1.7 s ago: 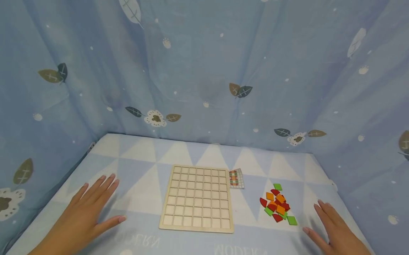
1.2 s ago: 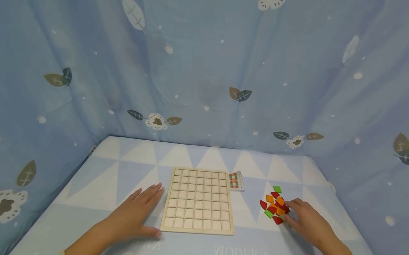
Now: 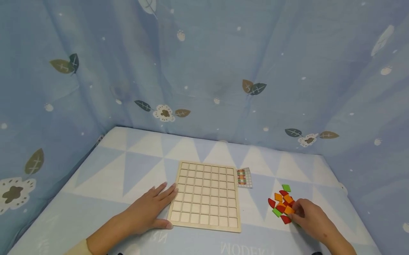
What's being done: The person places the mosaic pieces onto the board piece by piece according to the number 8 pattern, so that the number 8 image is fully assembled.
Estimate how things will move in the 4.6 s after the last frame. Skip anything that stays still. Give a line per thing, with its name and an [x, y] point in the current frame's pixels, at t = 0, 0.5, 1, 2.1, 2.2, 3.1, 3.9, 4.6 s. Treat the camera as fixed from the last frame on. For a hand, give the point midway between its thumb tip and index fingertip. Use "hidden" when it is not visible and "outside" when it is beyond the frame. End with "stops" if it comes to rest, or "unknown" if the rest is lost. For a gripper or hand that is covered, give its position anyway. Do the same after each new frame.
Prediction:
orange square tile: [289, 210] [277, 198] [229, 172] [208, 168] stops
right hand: [289, 214] [278, 201] [228, 173] [207, 169] [208, 171] [267, 190] [274, 209] [277, 209]

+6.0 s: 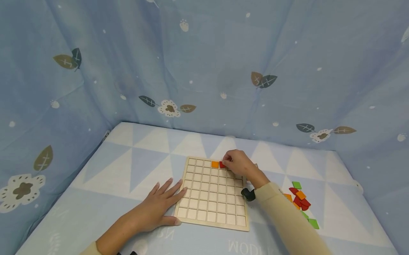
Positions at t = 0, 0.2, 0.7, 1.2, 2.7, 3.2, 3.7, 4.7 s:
green square tile: [305, 215] [305, 215] [305, 215] [305, 215] [305, 215] [303, 214] [301, 212] [236, 173]
right hand: [222, 163] [220, 164] [220, 165] [221, 168] [301, 219] [302, 218] [301, 213] [237, 172]

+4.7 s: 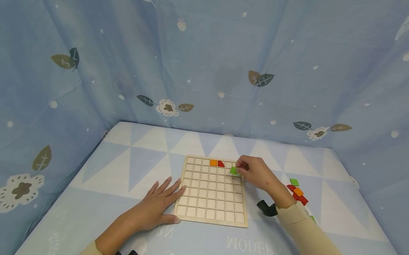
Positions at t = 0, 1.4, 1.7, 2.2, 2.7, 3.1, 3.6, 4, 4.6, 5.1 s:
green square tile: [234, 171] [220, 171] stops
red quarter-circle tile: [278, 200] [278, 200] [278, 200] [278, 200] [278, 200] [278, 200] [278, 201] [278, 201] [250, 191] [224, 177]
right hand: [235, 170] [218, 173] [220, 180] [244, 186] [272, 195] [274, 202] [276, 203] [277, 205] [249, 194] [224, 182]

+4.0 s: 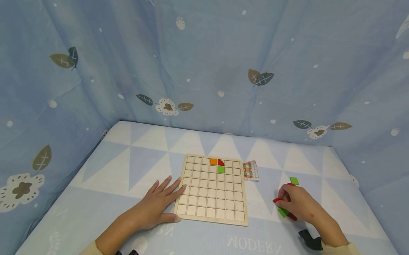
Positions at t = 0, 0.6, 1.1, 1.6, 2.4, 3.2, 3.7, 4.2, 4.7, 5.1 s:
red quarter-circle tile: [278, 200] [250, 190] [224, 176] stops
right hand: [277, 203] [249, 193] [224, 181] [223, 180] [223, 179] [218, 180] [218, 178] [243, 182] [283, 193] [291, 202]

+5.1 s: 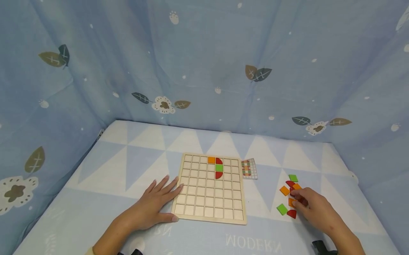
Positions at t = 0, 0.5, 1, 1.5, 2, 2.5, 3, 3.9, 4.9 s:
orange square tile: [291, 202] [292, 202] [287, 197] [268, 190] [236, 186] [217, 176] [212, 174] stops
right hand: [290, 200] [292, 206] [287, 200] [270, 193] [237, 187] [218, 177] [212, 173] [209, 178] [226, 185]

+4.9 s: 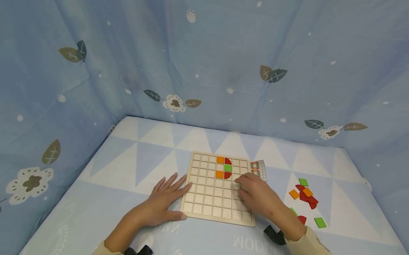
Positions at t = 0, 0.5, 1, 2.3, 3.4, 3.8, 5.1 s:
red quarter-circle tile: [302, 220] [302, 220] [300, 221] [296, 220] [266, 196] [233, 180] [210, 171]
right hand: [235, 186] [277, 195] [296, 218] [293, 224] [265, 198] [235, 182] [210, 175]

